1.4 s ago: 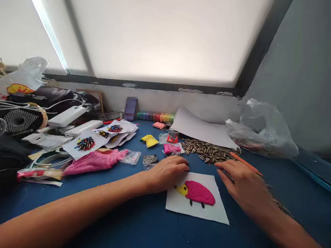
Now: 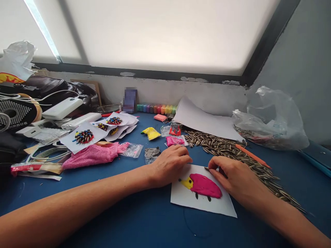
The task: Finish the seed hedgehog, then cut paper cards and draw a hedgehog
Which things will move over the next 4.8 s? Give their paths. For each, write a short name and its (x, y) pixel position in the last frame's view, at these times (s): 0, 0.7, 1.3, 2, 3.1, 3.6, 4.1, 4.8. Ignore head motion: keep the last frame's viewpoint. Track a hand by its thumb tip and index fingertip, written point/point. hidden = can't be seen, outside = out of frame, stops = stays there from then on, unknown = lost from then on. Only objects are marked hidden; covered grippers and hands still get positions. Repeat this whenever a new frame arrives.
striped sunflower seed: (207, 169) (206, 164) (200, 169) (192, 174) (192, 174) (192, 175) (192, 176) (194, 177)
right hand: (212, 168)/(211, 173) (208, 166)/(206, 169) (203, 168)/(197, 172) (196, 172)/(190, 175) (198, 172)/(190, 176) (198, 173)/(190, 178) (195, 173)/(191, 181) (201, 170)/(194, 173)

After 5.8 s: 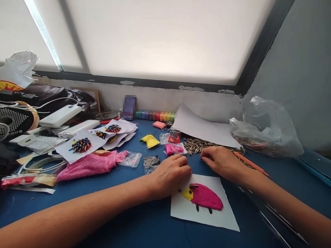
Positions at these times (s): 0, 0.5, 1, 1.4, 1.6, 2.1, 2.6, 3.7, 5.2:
striped sunflower seed: hidden hidden hidden hidden hidden (203, 168) (194, 184) stops
striped sunflower seed: hidden (212, 161) (208, 162) (203, 163) (203, 163) (203, 163) (203, 163) (203, 163) (212, 161)
right hand: (205, 156)/(202, 163) (213, 157)/(205, 161) (213, 162)/(208, 163) (214, 159)/(208, 160) (215, 161)/(211, 165) (205, 165)/(205, 173) (200, 179)/(194, 185) (197, 179)/(190, 191) (214, 163)/(210, 167)

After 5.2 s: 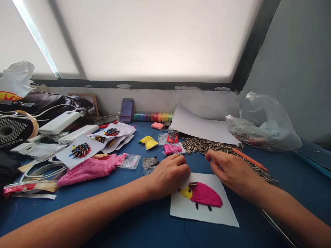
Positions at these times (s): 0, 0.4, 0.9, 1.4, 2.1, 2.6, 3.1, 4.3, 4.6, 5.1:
striped sunflower seed: (209, 159) (213, 178) (210, 183) (206, 178) (194, 186) (194, 187) (193, 187) (196, 188) stops
right hand: (212, 161)/(208, 165) (207, 179)/(205, 181) (207, 176)/(217, 184) (202, 180)/(201, 179) (202, 187)/(196, 195) (200, 188)/(199, 198) (197, 186)/(202, 199) (225, 161)/(218, 159) (218, 161)/(210, 158) (223, 162)/(214, 161)

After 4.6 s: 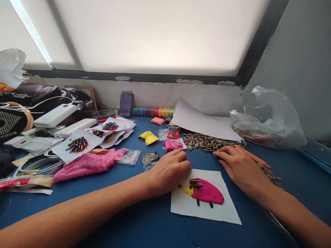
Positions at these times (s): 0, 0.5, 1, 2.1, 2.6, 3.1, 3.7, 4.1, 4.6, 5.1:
striped sunflower seed: hidden (216, 160) (214, 152) (218, 165) (199, 186) (195, 185) (195, 185) (195, 186) (197, 189) (197, 189)
right hand: (220, 158)/(212, 155) (226, 159)/(216, 157) (220, 155)/(211, 154) (222, 163)/(217, 168) (205, 187)/(198, 193) (200, 187)/(200, 195) (200, 186)/(205, 198) (200, 185)/(205, 199) (230, 162)/(231, 170) (230, 164)/(222, 165)

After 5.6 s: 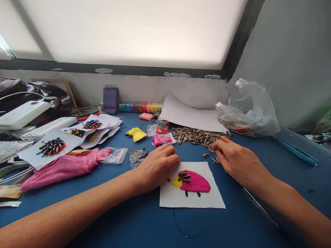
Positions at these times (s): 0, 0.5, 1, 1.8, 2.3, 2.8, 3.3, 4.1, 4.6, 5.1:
striped sunflower seed: (213, 150) (207, 171) (202, 175) (184, 182) (184, 182) (184, 182) (186, 185) stops
striped sunflower seed: (206, 156) (206, 156) (206, 156) (206, 156) (206, 156) (206, 156) (206, 155) (200, 165) (186, 181) (184, 182)
right hand: (217, 149)/(213, 153) (210, 167)/(204, 170) (203, 173)/(205, 180) (189, 182)/(187, 191) (190, 184)/(188, 193) (189, 183)/(189, 192) (214, 155)/(207, 157) (204, 163)/(197, 167) (192, 182)/(187, 192) (191, 185)/(186, 193)

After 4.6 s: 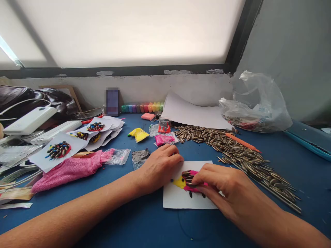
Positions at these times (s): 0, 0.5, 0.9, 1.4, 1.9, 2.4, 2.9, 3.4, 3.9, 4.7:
striped sunflower seed: (190, 181) (187, 182) (191, 176) (194, 168) (193, 169) (190, 168) (189, 169) (189, 170) (189, 170) (191, 172)
right hand: (195, 183)/(192, 193) (196, 185)/(190, 194) (199, 176)/(194, 182) (201, 168)/(193, 171) (200, 169)/(192, 172) (197, 167)/(188, 172) (195, 167)/(187, 175) (194, 167)/(190, 177) (195, 169)/(188, 176) (220, 149)/(216, 153)

